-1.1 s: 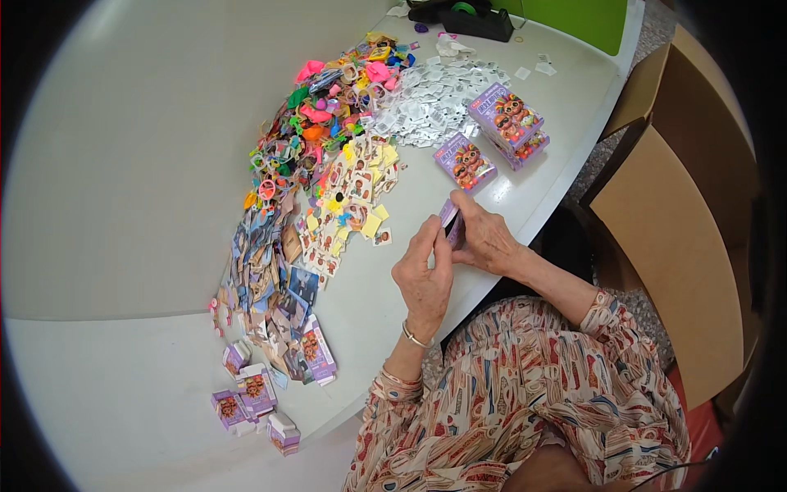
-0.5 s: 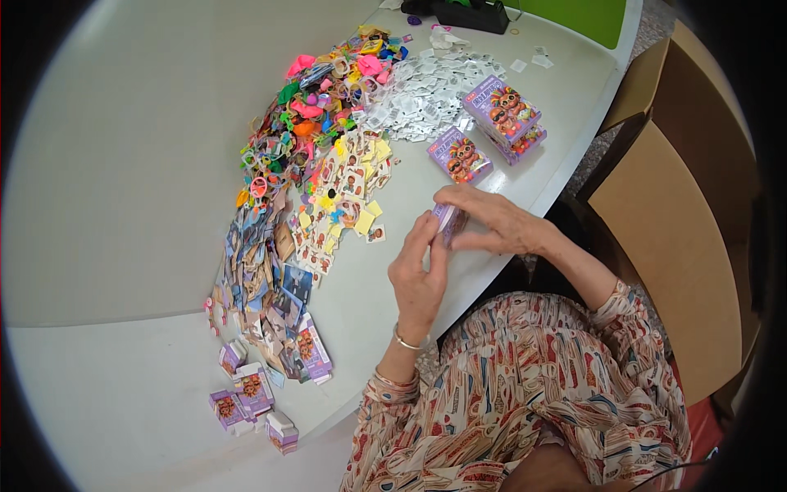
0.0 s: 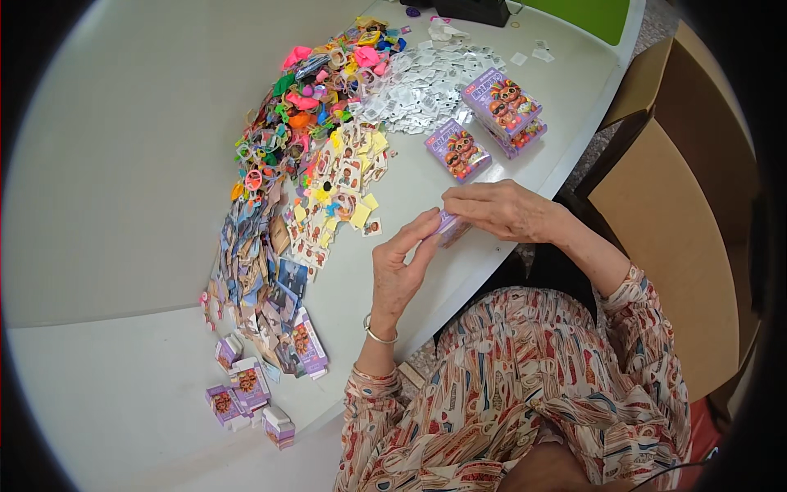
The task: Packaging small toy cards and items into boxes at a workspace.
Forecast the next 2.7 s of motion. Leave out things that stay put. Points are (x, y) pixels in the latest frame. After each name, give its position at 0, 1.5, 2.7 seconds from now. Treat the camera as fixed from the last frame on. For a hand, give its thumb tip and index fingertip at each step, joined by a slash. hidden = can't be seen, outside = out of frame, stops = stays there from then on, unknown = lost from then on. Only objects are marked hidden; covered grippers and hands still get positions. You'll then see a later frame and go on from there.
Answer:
purple printed toy box: (450, 226) (456, 149) (456, 149)
flat purple toy carton: (307, 342) (303, 348) (388, 274)
left hand: (434, 240)/(437, 218) (312, 312)/(298, 307) (387, 276)/(390, 265)
right hand: (469, 223)/(453, 207) (487, 206)/(487, 193) (412, 251)/(412, 230)

